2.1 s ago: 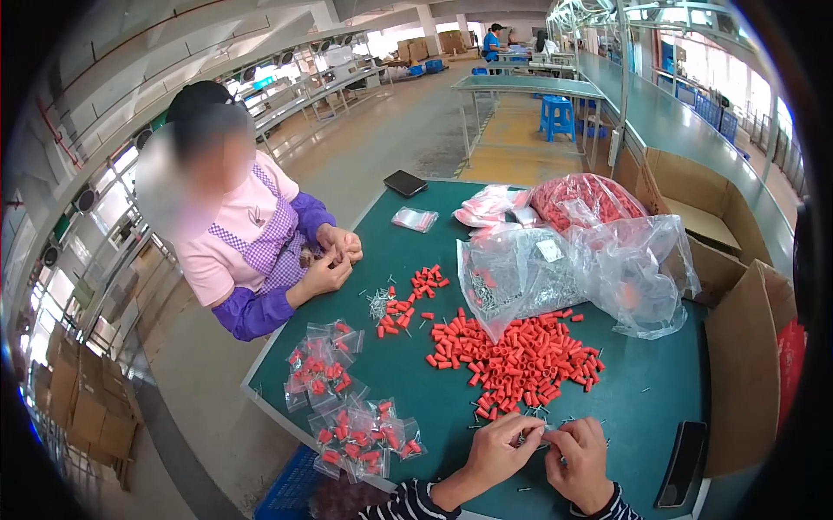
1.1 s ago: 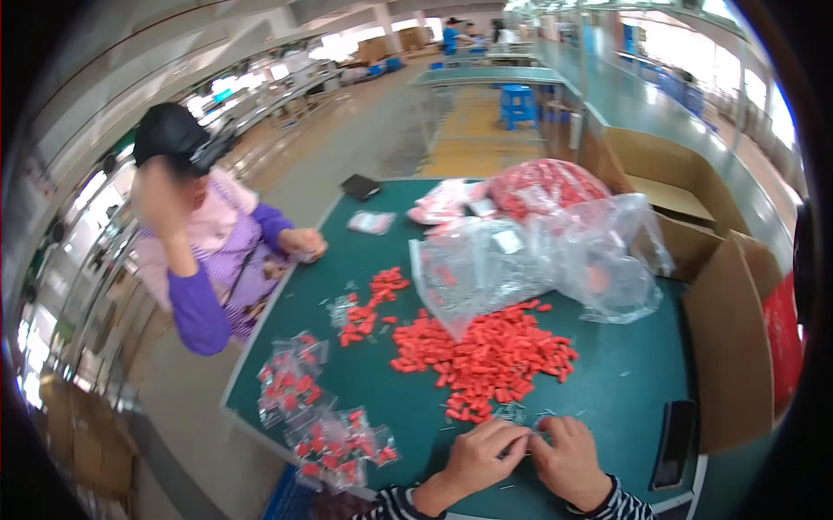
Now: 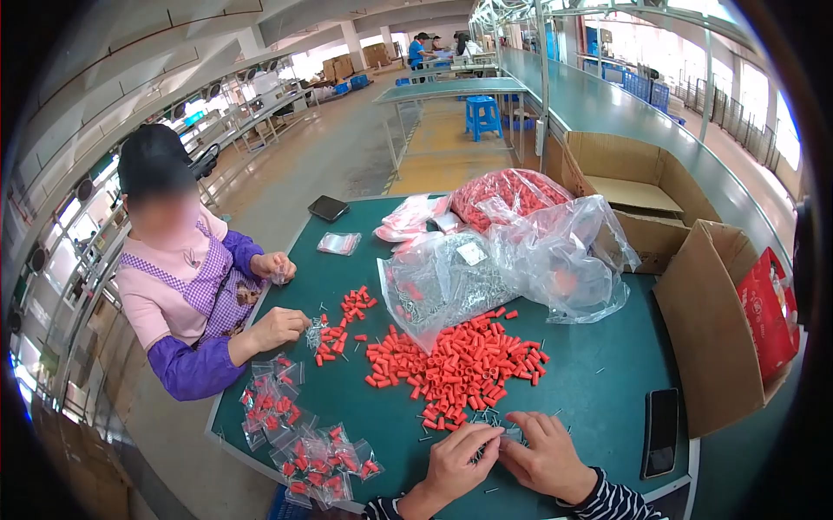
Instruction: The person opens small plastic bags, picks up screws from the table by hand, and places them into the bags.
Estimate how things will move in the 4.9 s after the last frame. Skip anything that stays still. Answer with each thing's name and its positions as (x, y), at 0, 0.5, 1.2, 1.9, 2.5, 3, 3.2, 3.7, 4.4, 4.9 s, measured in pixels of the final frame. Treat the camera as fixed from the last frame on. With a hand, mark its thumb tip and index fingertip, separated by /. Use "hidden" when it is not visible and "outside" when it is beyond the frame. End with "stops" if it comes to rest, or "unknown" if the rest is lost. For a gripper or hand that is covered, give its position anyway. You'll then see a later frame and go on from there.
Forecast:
small clear zip bag: (510, 435) (516, 435) (509, 458) (427, 433) (408, 433) (441, 437) (449, 438) (462, 438) (484, 454) (486, 452)
bunch of empty clear bags: hidden hidden hidden (406, 443) (386, 447) (418, 450) (428, 452) (441, 451) hidden hidden
left hand: (497, 439)/(500, 428) (504, 451)/(510, 433) (519, 483)/(523, 437) (429, 440)/(415, 413) (403, 439)/(386, 414) (447, 449)/(432, 420) (459, 449)/(447, 422) (472, 450)/(464, 423) (490, 471)/(487, 439) (491, 467)/(488, 437)
right hand: (512, 453)/(503, 441) (513, 456)/(512, 442) (529, 465)/(525, 457) (468, 497)/(463, 476) (484, 461)/(473, 444) (481, 464)/(472, 446) (508, 461)/(502, 441) (525, 448)/(537, 419) (533, 427)/(529, 421) (524, 425)/(523, 421)

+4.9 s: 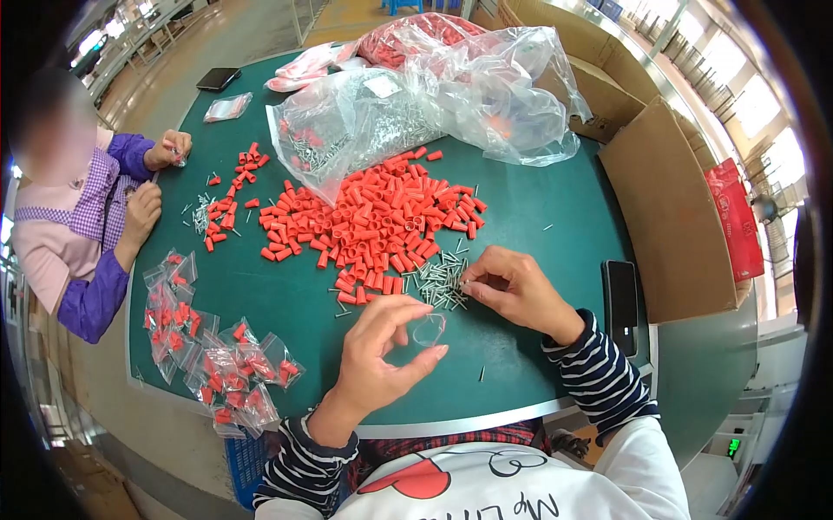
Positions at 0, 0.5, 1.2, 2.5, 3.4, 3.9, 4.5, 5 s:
small clear zip bag: (427, 330) (430, 325) hidden (418, 321) (430, 314) (414, 295) hidden hidden
pinch of silver screws: (462, 285) (444, 313) hidden hidden hidden hidden hidden hidden
few red plastic caps: hidden hidden (416, 242) (419, 325) (430, 319) (417, 306) hidden hidden
right hand: (468, 291)/(467, 285) (449, 322)/(443, 315) (435, 255)/(423, 244) (451, 340)/(438, 311) (447, 310)/(446, 306) (423, 300)/(421, 290) (407, 335)/(423, 323) (419, 331)/(416, 326)

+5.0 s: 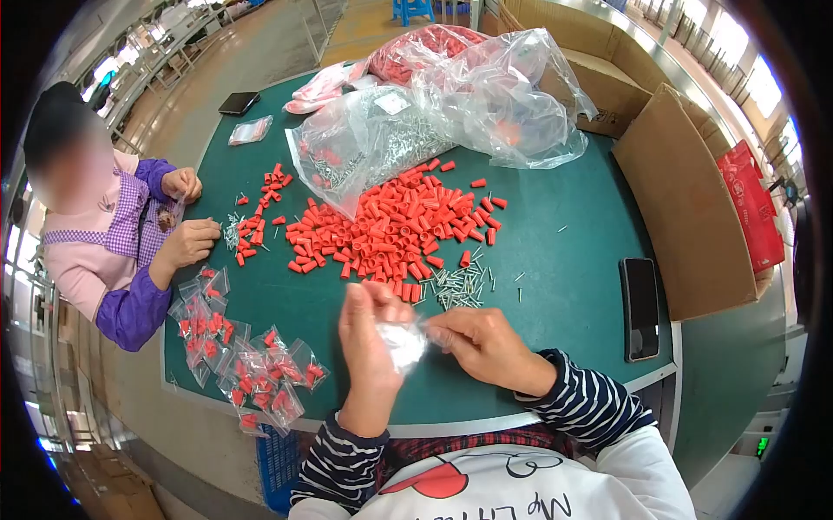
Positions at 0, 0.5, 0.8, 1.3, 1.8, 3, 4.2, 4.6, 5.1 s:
small clear zip bag: (414, 339) (444, 326) (430, 319) (443, 324) (442, 326) (464, 338) (467, 357) (454, 335) (447, 322)
left hand: (347, 288)/(380, 293) (430, 314)/(429, 302) (432, 322)/(424, 316) (445, 328)/(438, 322) (426, 315)/(427, 314) (463, 347)/(463, 341) (468, 373)/(457, 352) (450, 350)/(436, 348) (441, 340)/(426, 341)
right hand: (433, 334)/(431, 330) (450, 319)/(444, 317) (458, 313)/(456, 298) (457, 327)/(458, 320) (461, 333)/(464, 325) (486, 353)/(481, 340) (496, 359)/(485, 345) (460, 302)/(461, 290) (476, 300)/(480, 294)

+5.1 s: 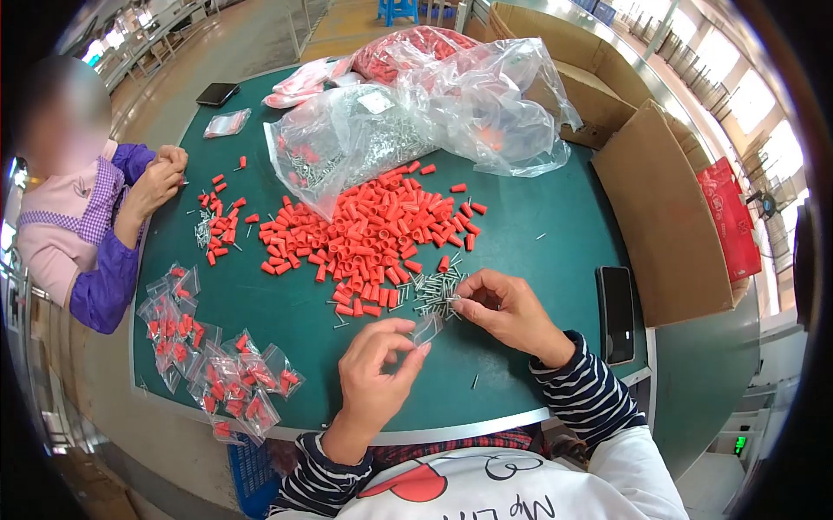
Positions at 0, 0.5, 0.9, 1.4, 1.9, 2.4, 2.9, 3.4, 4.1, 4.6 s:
small clear zip bag: (427, 329) (429, 328) (450, 354) (437, 359) (440, 363) (435, 357) (436, 347) (433, 348) (428, 350) (422, 347)
pinch of silver screws: hidden hidden hidden hidden hidden (455, 310) (453, 324) (438, 343) hidden hidden
left hand: (421, 347)/(406, 348) (425, 347)/(414, 346) (457, 381)/(446, 333) (443, 379)/(433, 342) (445, 381)/(431, 351) (445, 373)/(428, 344) (444, 365)/(426, 334) (445, 362)/(427, 332) (435, 358)/(429, 330) (430, 364)/(419, 323)
right hand: (456, 307)/(460, 300) (457, 344)/(446, 331) (470, 369)/(458, 360) (480, 359)/(474, 344) (458, 316)/(461, 305) (458, 317)/(460, 313) (458, 325)/(452, 321) (449, 352)/(442, 336) (433, 360)/(435, 357) (429, 368)/(427, 362)

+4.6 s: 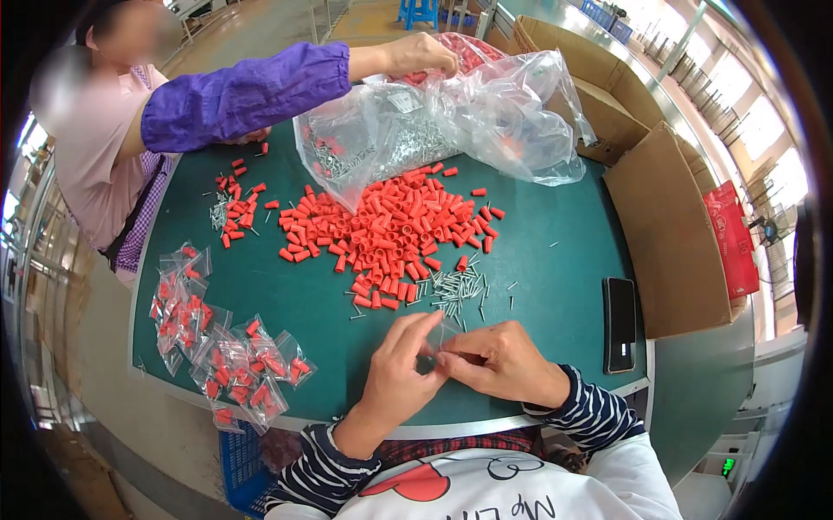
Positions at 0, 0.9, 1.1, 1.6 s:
small clear zip bag: (440, 341) (423, 343) (418, 339) (424, 344)
left hand: (445, 359)/(440, 317) (433, 357)/(414, 324) (430, 353)/(409, 321) (435, 348)/(416, 318)
right hand: (446, 361)/(445, 356) (416, 299)/(405, 285) (423, 298)/(411, 283) (443, 340)/(423, 330)

